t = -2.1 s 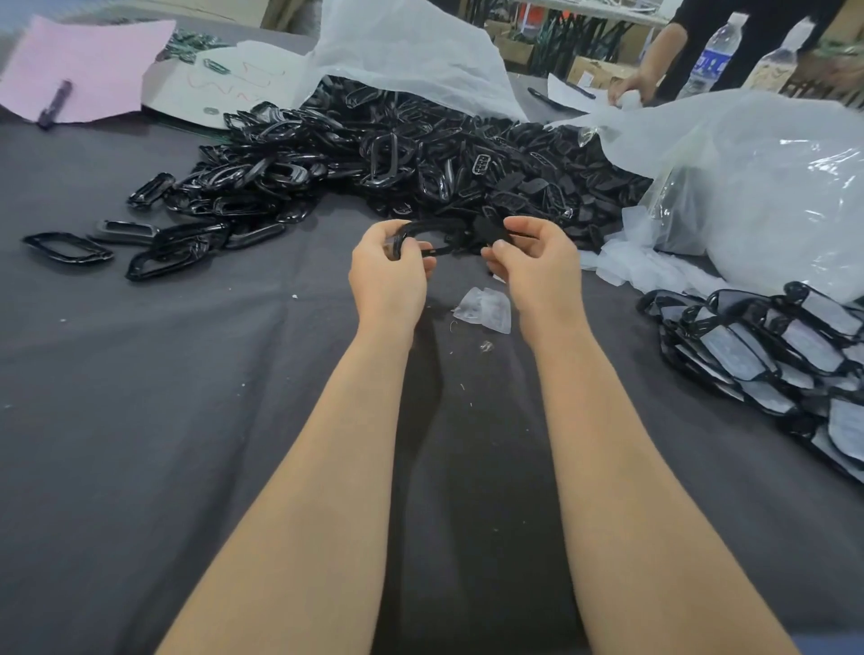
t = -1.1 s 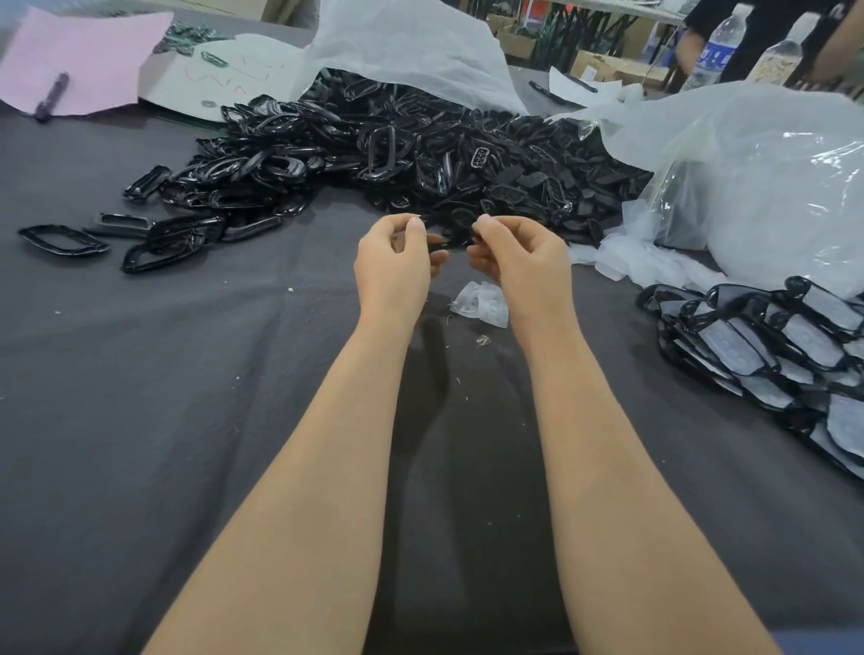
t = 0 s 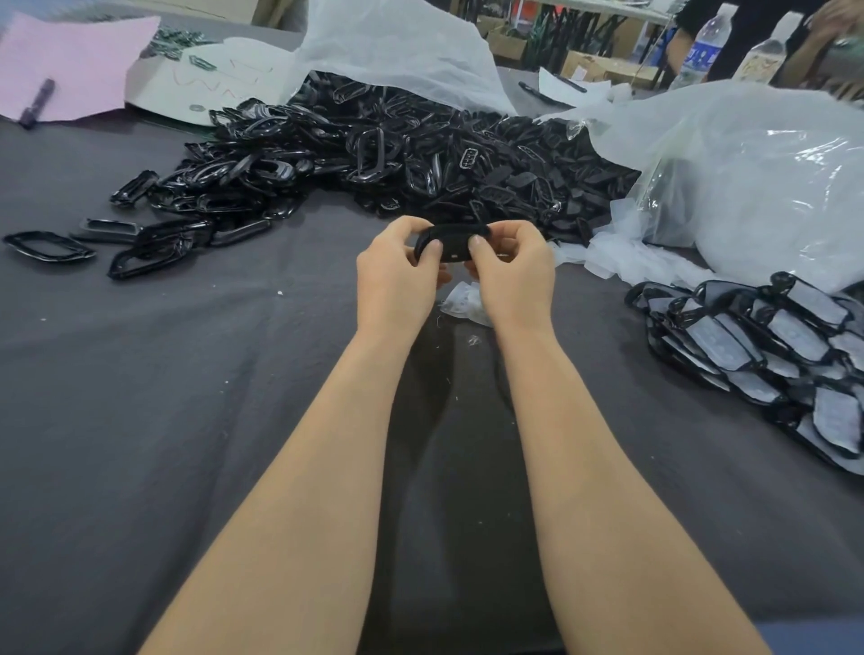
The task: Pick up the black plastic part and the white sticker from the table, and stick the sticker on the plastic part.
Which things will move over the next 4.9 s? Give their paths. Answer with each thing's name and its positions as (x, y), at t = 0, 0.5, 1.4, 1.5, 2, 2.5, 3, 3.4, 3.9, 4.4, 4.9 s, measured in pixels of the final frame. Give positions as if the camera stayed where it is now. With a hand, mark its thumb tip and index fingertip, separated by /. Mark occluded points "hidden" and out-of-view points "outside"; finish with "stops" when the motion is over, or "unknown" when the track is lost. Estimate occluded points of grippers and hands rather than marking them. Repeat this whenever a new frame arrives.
black plastic frame: (452, 242) (431, 229) (441, 232) (445, 234) (461, 230) (461, 237) (452, 236) (450, 235) (453, 239) (436, 242) (438, 250)
black plastic insert: (454, 244) (433, 230) hidden hidden hidden hidden hidden hidden hidden hidden hidden
white sticker: (471, 305) (477, 306) (457, 227) (456, 232) (466, 234) (463, 237) (455, 234) (453, 234) (453, 240) (438, 242) (444, 250)
left hand: (432, 240)/(436, 225) (408, 233)/(408, 217) (428, 233)/(431, 216) (431, 236)/(436, 218) (435, 234)/(445, 213) (443, 240)/(443, 223) (443, 239)/(439, 221) (432, 248)/(438, 223) (432, 250)/(441, 222) (435, 238)/(442, 225) (426, 242)/(449, 229)
right hand: (475, 236)/(480, 232) (477, 289)/(486, 283) (480, 224)/(480, 225) (477, 225)/(477, 229) (483, 230)/(501, 221) (483, 233)/(496, 222) (471, 238)/(476, 238) (460, 250)/(471, 237) (471, 240)/(473, 237) (450, 246)/(454, 244) (460, 243)/(459, 245)

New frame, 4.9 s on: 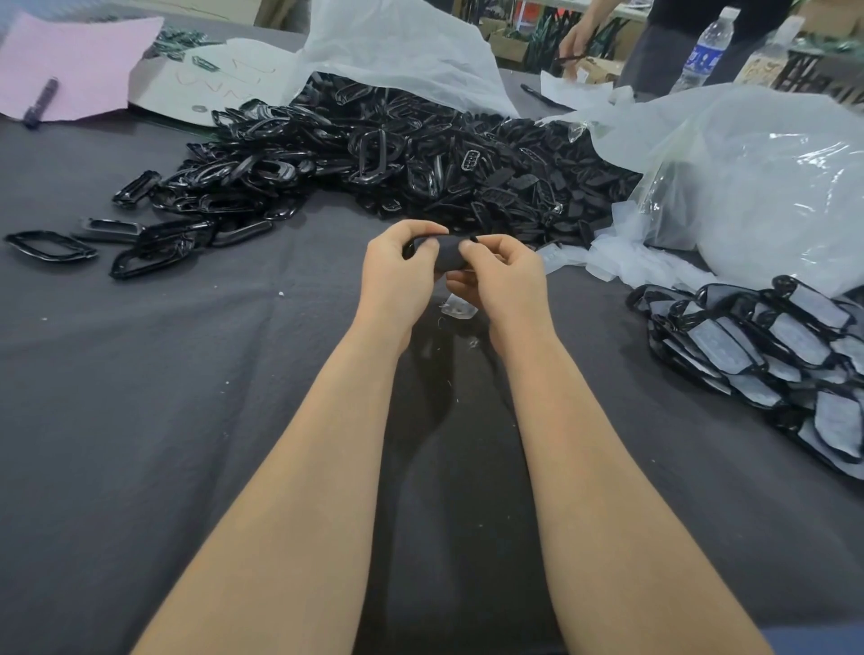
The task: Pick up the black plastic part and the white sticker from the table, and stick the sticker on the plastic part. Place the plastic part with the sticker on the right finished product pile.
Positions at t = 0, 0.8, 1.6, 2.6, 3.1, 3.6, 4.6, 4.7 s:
black plastic frame: (440, 251) (450, 248) (530, 237) (739, 345) stops
white sticker: (445, 251) (451, 248) (531, 239) (739, 345) stops
black plastic frame: hidden hidden hidden hidden hidden (388, 199) (397, 224) (398, 223)
left hand: (428, 242)/(451, 230) (428, 253)/(433, 237) (502, 245)/(519, 217) (517, 214)/(519, 201) (347, 198)/(350, 186) (348, 163)/(370, 208) (369, 235)/(373, 220) (368, 233)/(372, 222)
right hand: (462, 244)/(461, 246) (468, 256)/(476, 245) (547, 257)/(566, 234) (553, 242)/(544, 231) (405, 211)/(400, 192) (406, 216)/(387, 223) (459, 258)/(468, 236) (462, 254)/(472, 237)

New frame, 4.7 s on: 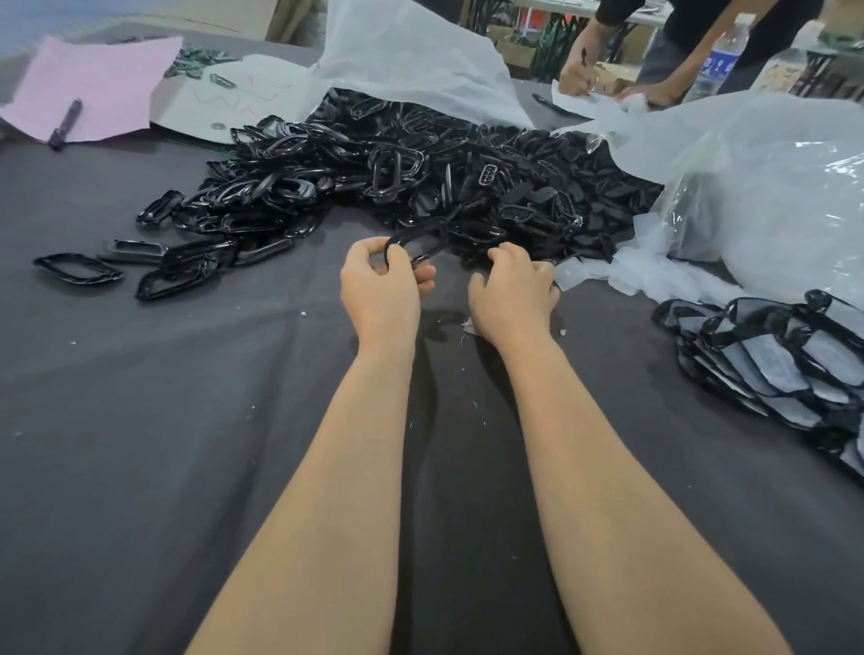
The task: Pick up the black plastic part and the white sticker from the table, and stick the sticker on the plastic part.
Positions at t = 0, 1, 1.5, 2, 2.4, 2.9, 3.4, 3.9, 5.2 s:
black plastic frame: (419, 240) (445, 251) (457, 256) (471, 256) (474, 257) (456, 254) (443, 250) (408, 234) (472, 251)
black plastic insert: hidden (498, 245) (466, 257) (475, 260) (477, 261) (460, 255) (445, 251) (411, 234) hidden
white sticker: (470, 325) (470, 325) (470, 325) (470, 325) (470, 325) (470, 325) (493, 298) (452, 323) (487, 254)
left hand: (389, 251)/(393, 240) (409, 253)/(417, 243) (433, 248)/(443, 241) (459, 255)/(464, 243) (459, 255)/(464, 247) (437, 256)/(442, 244) (427, 251)/(422, 236) (394, 241)/(386, 232) (466, 256)/(465, 235)
right hand: (482, 269)/(491, 251) (508, 252)/(513, 244) (483, 257)/(496, 252) (493, 250)/(499, 248) (492, 257)/(499, 253) (497, 260)/(504, 263) (510, 267)/(513, 258) (486, 283)/(486, 285) (509, 248)/(510, 246)

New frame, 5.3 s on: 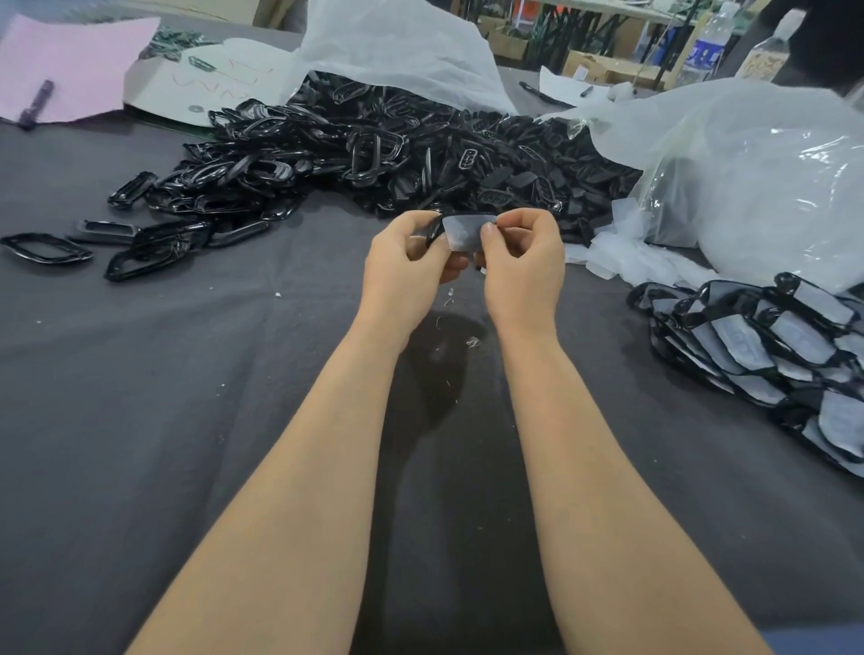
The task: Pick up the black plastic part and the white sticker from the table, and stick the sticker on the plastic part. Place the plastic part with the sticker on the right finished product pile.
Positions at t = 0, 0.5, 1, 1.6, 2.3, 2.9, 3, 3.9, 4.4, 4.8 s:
black plastic frame: (452, 231) (463, 239) (448, 246) (444, 249) (454, 246) (448, 243) (448, 243) (675, 257) (739, 317) (752, 328)
white sticker: (467, 232) (465, 239) (452, 246) (450, 249) (455, 246) (451, 243) (450, 243) (677, 259) (738, 318) (753, 327)
left hand: (443, 238)/(441, 215) (449, 233)/(452, 226) (443, 237)/(444, 232) (436, 240)/(450, 231) (440, 245)/(433, 230) (433, 251)/(434, 229) (433, 252)/(436, 231) (652, 256)/(671, 238) (725, 295)/(714, 280) (573, 216)/(575, 207)
right hand: (488, 228)/(496, 224) (484, 234)/(503, 217) (469, 236)/(468, 228) (465, 239)/(461, 231) (473, 245)/(477, 235) (452, 251)/(466, 236) (451, 252)/(469, 235) (723, 266)/(706, 258) (791, 333)/(800, 326) (655, 241)/(652, 225)

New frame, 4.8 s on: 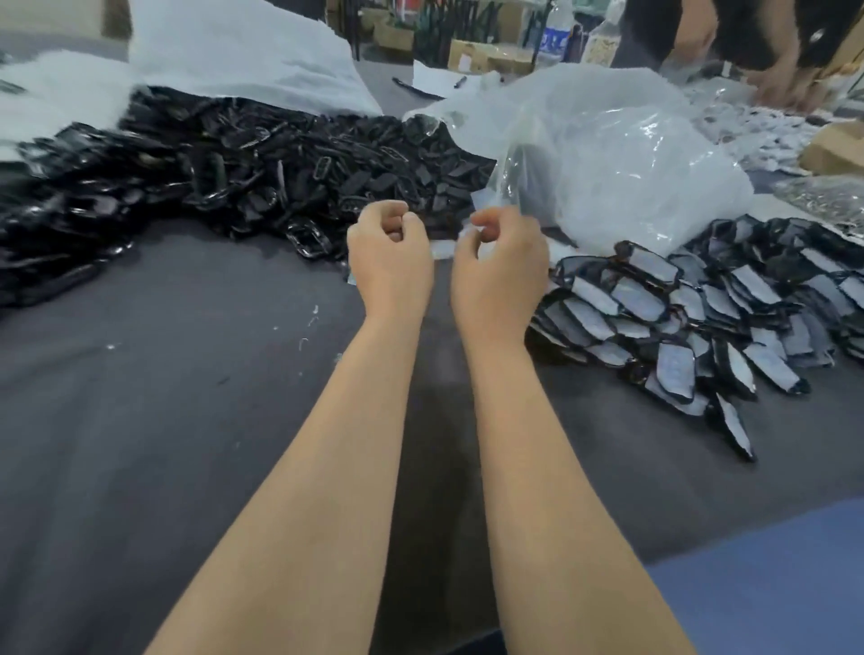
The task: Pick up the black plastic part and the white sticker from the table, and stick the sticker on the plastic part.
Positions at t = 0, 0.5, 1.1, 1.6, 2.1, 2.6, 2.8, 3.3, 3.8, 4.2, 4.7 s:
black plastic frame: hidden hidden (284, 239) (289, 238) (285, 266) (276, 255) (275, 255) (265, 248) (273, 253) (286, 252) (295, 253)
black plastic insert: hidden hidden (342, 228) (339, 224) (296, 251) (306, 254) (306, 253) (320, 249) (316, 248) (298, 249) (299, 255)
left hand: (405, 216)/(408, 206) (150, 226)/(153, 217) (242, 239)/(247, 236) (249, 243)/(251, 233) (251, 263)/(256, 254) (243, 266)/(238, 252) (243, 262)/(238, 249) (243, 263)/(234, 250) (252, 261)/(246, 247) (254, 260)/(257, 245) (277, 254)/(270, 241)
right hand: (480, 230)/(477, 214) (281, 250)/(282, 221) (358, 231)/(353, 217) (345, 221)/(334, 212) (309, 261)/(301, 246) (320, 257)/(330, 244) (323, 254)/(326, 235) (325, 261)/(316, 237) (328, 243)/(329, 229) (317, 246)/(317, 233) (320, 250)/(317, 243)

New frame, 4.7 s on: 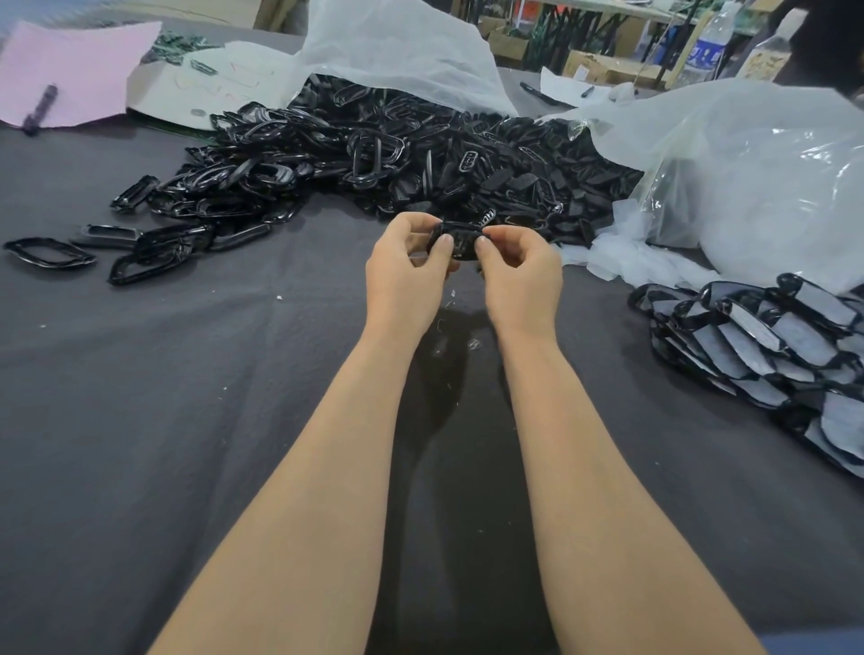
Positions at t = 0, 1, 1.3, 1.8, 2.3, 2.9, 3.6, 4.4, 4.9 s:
black plastic frame: (459, 239) (447, 249) (432, 240) (434, 240) (434, 241) (425, 232) (451, 234) (473, 236) (460, 238)
black plastic insert: (462, 242) (451, 251) (436, 240) (438, 240) (438, 241) (429, 232) hidden hidden hidden
white sticker: hidden (564, 255) (544, 255) (502, 250) (539, 253) (479, 265) (459, 234) (473, 239) (463, 238)
left hand: (444, 238)/(441, 225) (431, 249)/(430, 243) (416, 238)/(412, 231) (418, 238)/(414, 231) (419, 239)/(418, 232) (411, 235)/(409, 226) (441, 240)/(440, 223) (441, 225)/(451, 223) (441, 235)/(436, 224)
right hand: (481, 240)/(479, 233) (495, 241)/(491, 241) (519, 257)/(530, 256) (519, 244)/(509, 250) (519, 265)/(519, 252) (492, 261)/(491, 243) (477, 230)/(478, 230) (490, 237)/(505, 225) (475, 242)/(486, 236)

